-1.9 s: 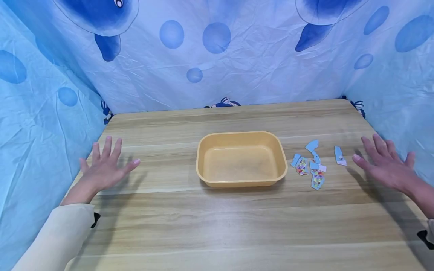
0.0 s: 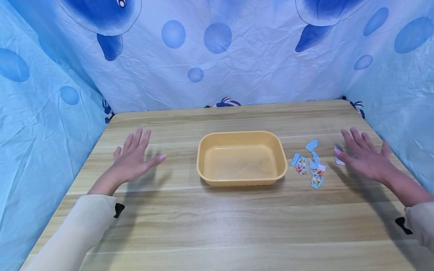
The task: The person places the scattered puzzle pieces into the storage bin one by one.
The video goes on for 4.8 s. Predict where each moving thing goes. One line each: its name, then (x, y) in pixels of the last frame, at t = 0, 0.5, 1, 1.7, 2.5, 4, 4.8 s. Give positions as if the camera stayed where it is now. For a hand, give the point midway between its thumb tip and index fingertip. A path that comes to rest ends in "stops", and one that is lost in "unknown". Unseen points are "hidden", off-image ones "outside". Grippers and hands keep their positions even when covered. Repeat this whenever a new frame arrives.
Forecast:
left hand: (150, 142) (158, 143) (165, 146) (181, 156) (193, 164) unknown
right hand: (340, 140) (333, 139) (329, 138) (323, 136) (317, 141) (314, 143) (312, 145)

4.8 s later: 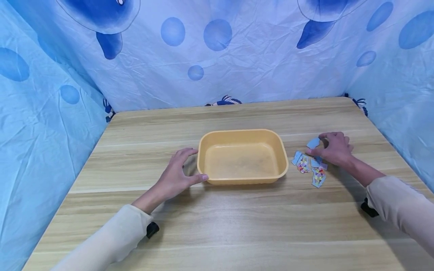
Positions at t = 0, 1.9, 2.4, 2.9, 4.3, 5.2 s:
plain light blue puzzle piece: (313, 143) (310, 141) (308, 135) (302, 128) (268, 121) (244, 128)
right hand: (314, 143) (310, 141) (307, 133) (299, 127) (265, 120) (239, 128)

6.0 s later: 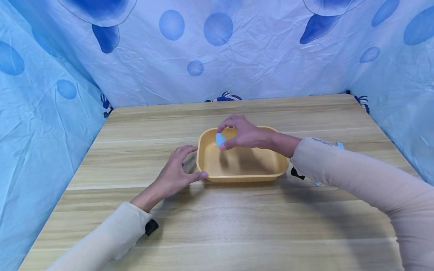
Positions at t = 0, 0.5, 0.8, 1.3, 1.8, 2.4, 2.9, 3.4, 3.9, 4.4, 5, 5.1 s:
plain light blue puzzle piece: (220, 140) (215, 145) (213, 149) (214, 149) (212, 151) (214, 152) stops
right hand: (215, 141) (209, 147) (208, 151) (208, 152) (207, 153) (207, 154) (208, 154) (209, 152) (211, 151) (225, 142) (248, 133) (251, 133)

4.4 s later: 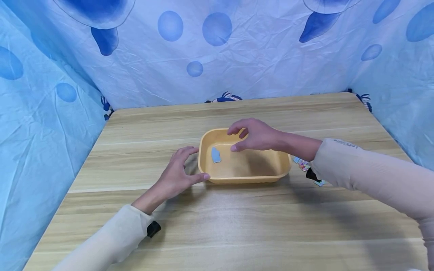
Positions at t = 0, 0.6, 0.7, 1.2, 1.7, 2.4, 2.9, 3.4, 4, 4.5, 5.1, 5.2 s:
blue puzzle piece with pink end: (338, 146) (338, 146) (338, 146) (338, 146) (338, 146) (338, 146) (338, 146) (338, 146) (338, 146) (338, 146) (347, 149) (347, 149)
right hand: (226, 142) (249, 134) (252, 133) (266, 130) (283, 126) (306, 129) (324, 128) (336, 131) (341, 145) (340, 150) stops

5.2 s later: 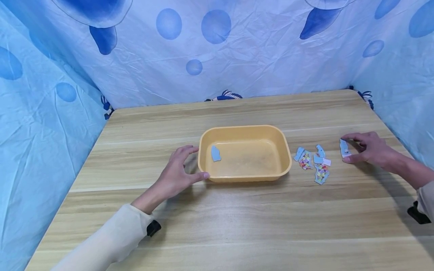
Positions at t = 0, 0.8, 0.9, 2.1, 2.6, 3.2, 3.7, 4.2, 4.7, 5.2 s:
blue puzzle piece with pink end: (345, 149) (345, 149) (346, 148) (337, 138) (327, 135) (317, 129) (307, 129) (296, 131) (282, 132) (271, 135)
right hand: (340, 150) (340, 150) (341, 149) (335, 137) (324, 133) (314, 128) (304, 127) (294, 129) (280, 131) (268, 136)

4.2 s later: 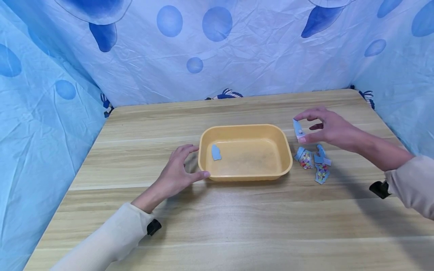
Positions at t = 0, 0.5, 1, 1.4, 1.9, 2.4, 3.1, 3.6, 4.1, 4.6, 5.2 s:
blue puzzle piece with pink end: (298, 129) (284, 131) (273, 134) (266, 137) (257, 136) (246, 139) (236, 145) (232, 150) (230, 151) stops
right hand: (295, 128) (281, 130) (269, 135) (262, 137) (252, 137) (242, 138) (231, 147) (227, 151) (224, 151) (222, 151) (229, 144)

